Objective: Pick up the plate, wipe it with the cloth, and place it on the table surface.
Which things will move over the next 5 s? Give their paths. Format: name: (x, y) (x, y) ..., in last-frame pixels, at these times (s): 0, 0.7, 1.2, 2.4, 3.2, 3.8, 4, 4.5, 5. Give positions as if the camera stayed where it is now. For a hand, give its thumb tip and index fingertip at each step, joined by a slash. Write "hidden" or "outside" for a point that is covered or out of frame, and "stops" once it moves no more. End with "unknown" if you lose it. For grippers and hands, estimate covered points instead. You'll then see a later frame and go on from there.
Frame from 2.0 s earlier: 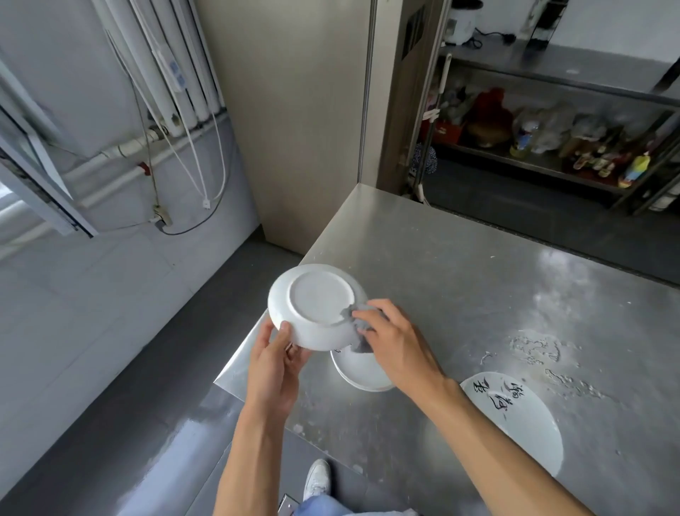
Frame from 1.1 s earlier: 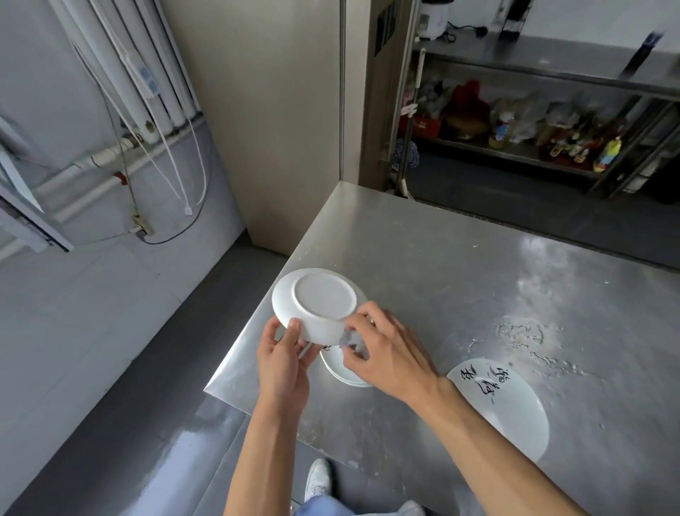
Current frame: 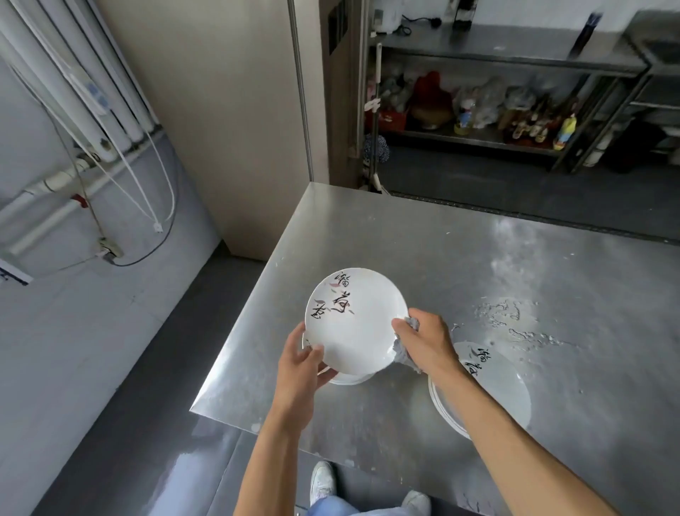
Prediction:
white plate with calligraphy: (356, 320) (481, 388) (486, 396) (484, 390) stops
white plate with calligraphy: (344, 367) (344, 367) (344, 367) (344, 367) (344, 367) (343, 343) stops
gray cloth: (406, 347) (542, 418) (547, 436) (519, 395) (380, 391) (382, 383) (382, 380) (382, 376) (385, 381)
left hand: (319, 351)/(315, 321) (430, 388)/(451, 361) (437, 389)/(441, 358) (417, 373)/(421, 359) (309, 365)/(294, 345) (307, 361)/(298, 345) (310, 362)/(315, 350) (305, 362)/(307, 347) (312, 372)/(309, 346)
right hand: (397, 323)/(416, 334) (541, 408)/(537, 412) (543, 415)/(541, 418) (519, 367)/(517, 374) (366, 368)/(379, 346) (370, 360)/(378, 354) (372, 358)/(377, 353) (371, 356)/(372, 350) (372, 359)/(378, 344)

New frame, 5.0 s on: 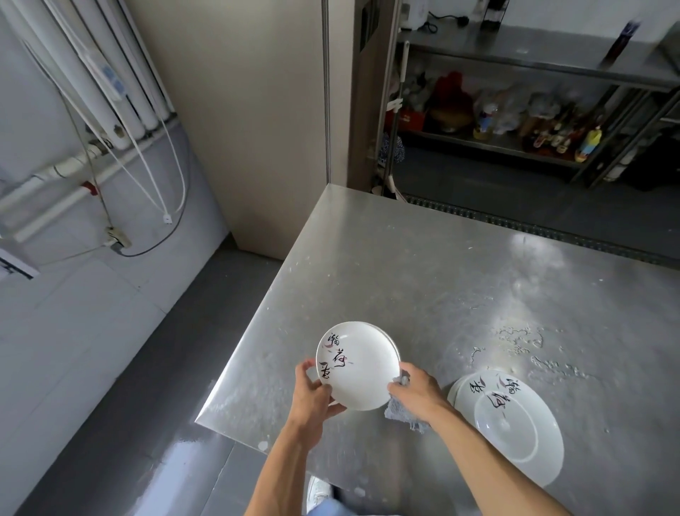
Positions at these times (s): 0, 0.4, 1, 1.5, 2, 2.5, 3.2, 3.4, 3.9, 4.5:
white plate with calligraphy: (358, 366) (361, 346) (372, 349) (387, 353) (361, 340) (367, 357) (342, 347) (359, 348) (327, 337) (327, 329)
gray cloth: (403, 409) (414, 358) (371, 325) (359, 327) (363, 336) (332, 336) (359, 348) (371, 317) (344, 360) (379, 375)
left hand: (327, 394)/(325, 366) (333, 384)/(325, 356) (342, 382)/(336, 353) (350, 380)/(343, 353) (325, 372)/(318, 343) (328, 374)/(325, 340) (305, 371)/(298, 343) (320, 365)/(314, 334) (294, 364)/(279, 334) (300, 360)/(282, 338)
right hand: (390, 384)/(396, 366) (424, 351)/(421, 329) (374, 329)/(377, 299) (359, 353)/(354, 317) (375, 364)/(364, 350) (342, 356)/(332, 318) (367, 364)/(359, 345) (377, 336)/(372, 314) (358, 374)/(340, 357) (375, 365)/(371, 328)

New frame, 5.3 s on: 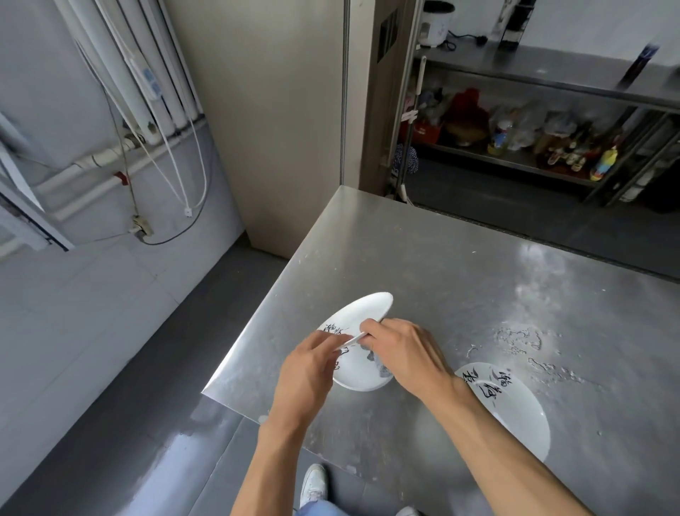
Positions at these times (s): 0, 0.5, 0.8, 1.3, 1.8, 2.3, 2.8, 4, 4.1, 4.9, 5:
white plate with calligraphy: (353, 321) (361, 334) (360, 336) (348, 340) (350, 334) (342, 334) (346, 324) (360, 344) (359, 346) (321, 330) (321, 329)
gray cloth: (376, 360) (378, 317) (358, 317) (363, 325) (342, 313) (364, 322) (335, 313) (367, 288) (341, 295) (322, 339) (332, 337)
left hand: (335, 351)/(350, 337) (343, 344)/(342, 329) (342, 345)/(341, 333) (324, 347)/(327, 336) (330, 340)/(331, 328) (318, 341)/(320, 328) (327, 328)/(333, 317) (330, 334)/(339, 326) (332, 331)/(341, 325) (285, 335)/(300, 329) (285, 335)/(298, 329)
right hand: (364, 342)/(372, 336) (390, 304)/(384, 292) (358, 334)/(356, 296) (365, 340)/(363, 314) (338, 330)/(335, 302) (365, 331)/(361, 319) (338, 326)/(330, 309) (372, 303)/(363, 288) (348, 311)/(338, 296) (337, 356)/(316, 349) (345, 356)/(325, 348)

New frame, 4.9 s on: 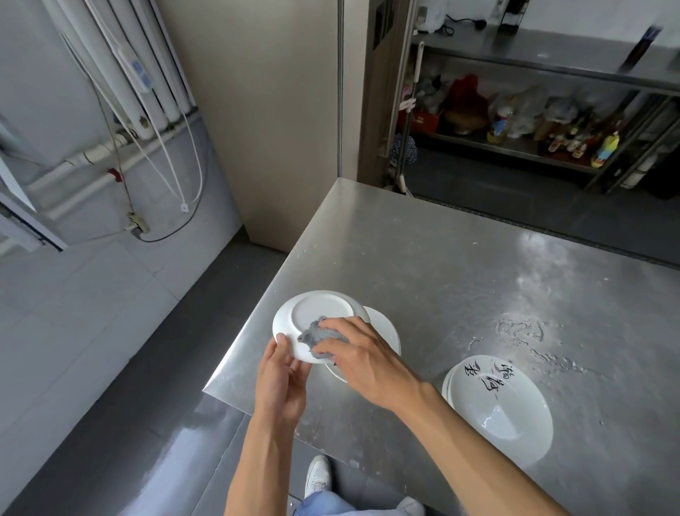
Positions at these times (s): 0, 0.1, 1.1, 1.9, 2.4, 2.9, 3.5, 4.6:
white plate with calligraphy: (321, 327) (321, 326) (343, 330) (346, 328) (373, 324) (446, 343) (506, 398) (502, 408)
gray cloth: (322, 336) (332, 334) (320, 340) (375, 352) (408, 359) (487, 393) (559, 463) (556, 453)
left hand: (285, 333)/(300, 326) (285, 333)/(298, 326) (311, 332)/(327, 329) (327, 321)/(337, 328) (332, 343)/(340, 326) (402, 352)/(417, 335) (461, 383)/(478, 376) (454, 396)/(454, 375)
right hand: (338, 353)/(317, 347) (346, 353)/(325, 345) (337, 351)/(323, 346) (383, 354)/(376, 337) (416, 324)/(436, 345) (490, 355)/(506, 377) (558, 435)/(555, 417) (551, 421)/(556, 418)

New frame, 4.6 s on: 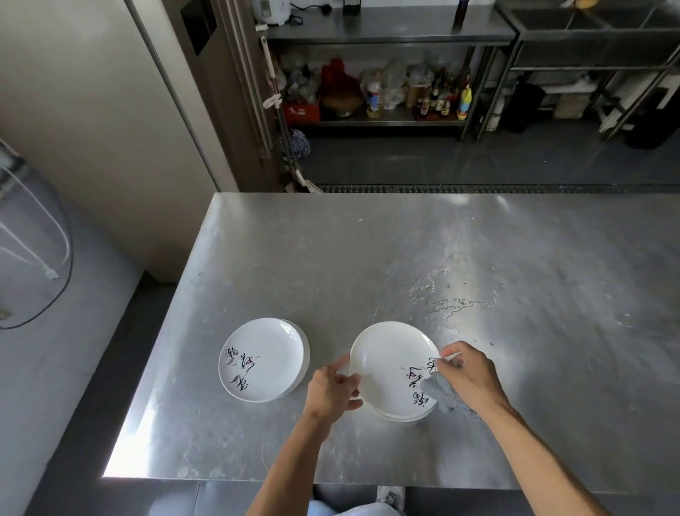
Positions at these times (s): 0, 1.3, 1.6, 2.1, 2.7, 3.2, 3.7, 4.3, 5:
white plate with calligraphy: (396, 369) (368, 365) stops
white plate with calligraphy: (261, 360) (261, 360) (261, 360) (258, 362) (270, 343) (244, 345) (266, 349) (232, 343) (255, 341)
gray cloth: (446, 390) (275, 363) (278, 363) (272, 362) (252, 318) (232, 372) (257, 310) (216, 371) (220, 349)
left hand: (355, 375)/(354, 354) (223, 382)/(230, 370) (221, 379)/(230, 359) (221, 393)/(223, 373) (230, 369)/(229, 342) (215, 385)/(196, 355) (233, 381)/(216, 339) (207, 379)/(182, 350) (223, 369)/(206, 333)
right hand: (437, 364)/(440, 360) (287, 363)/(281, 349) (291, 359)/(285, 346) (282, 362)/(272, 342) (254, 339)/(249, 304) (250, 375)/(233, 372) (268, 328)/(259, 309) (244, 369)/(220, 369) (242, 352)/(219, 349)

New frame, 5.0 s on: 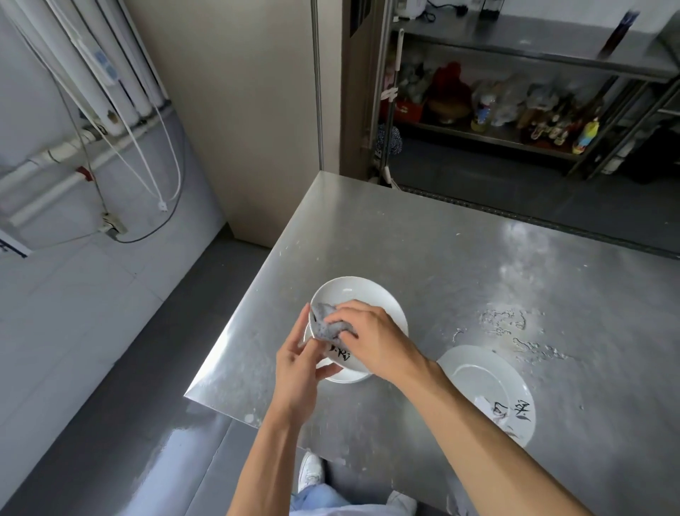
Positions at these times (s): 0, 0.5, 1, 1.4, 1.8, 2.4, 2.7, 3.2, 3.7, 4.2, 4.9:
white plate with calligraphy: (358, 325) (321, 304) (341, 299) (356, 289) (364, 270) (371, 264) (365, 242) (369, 221) (378, 233) (360, 238) (345, 227)
gray cloth: (329, 322) (373, 352) (368, 350) (374, 329) (386, 316) (401, 243) (391, 216) (377, 210) (405, 197) (398, 234) (349, 249)
left hand: (327, 341)/(317, 302) (297, 323)/(285, 302) (313, 316)/(298, 297) (319, 307)/(316, 293) (364, 307)/(367, 283) (348, 269)/(351, 256) (343, 248)/(344, 235) (344, 223)/(350, 207) (345, 235)/(349, 218) (327, 242)/(332, 227) (318, 235)/(322, 226)
right hand: (348, 332)/(327, 322) (368, 333)/(369, 305) (364, 333)/(369, 324) (377, 317)/(380, 311) (376, 296)/(384, 294) (405, 237)/(404, 228) (380, 238)/(387, 204) (373, 226)/(369, 197) (408, 216)/(401, 189) (399, 250)/(386, 231) (363, 271)/(341, 257)

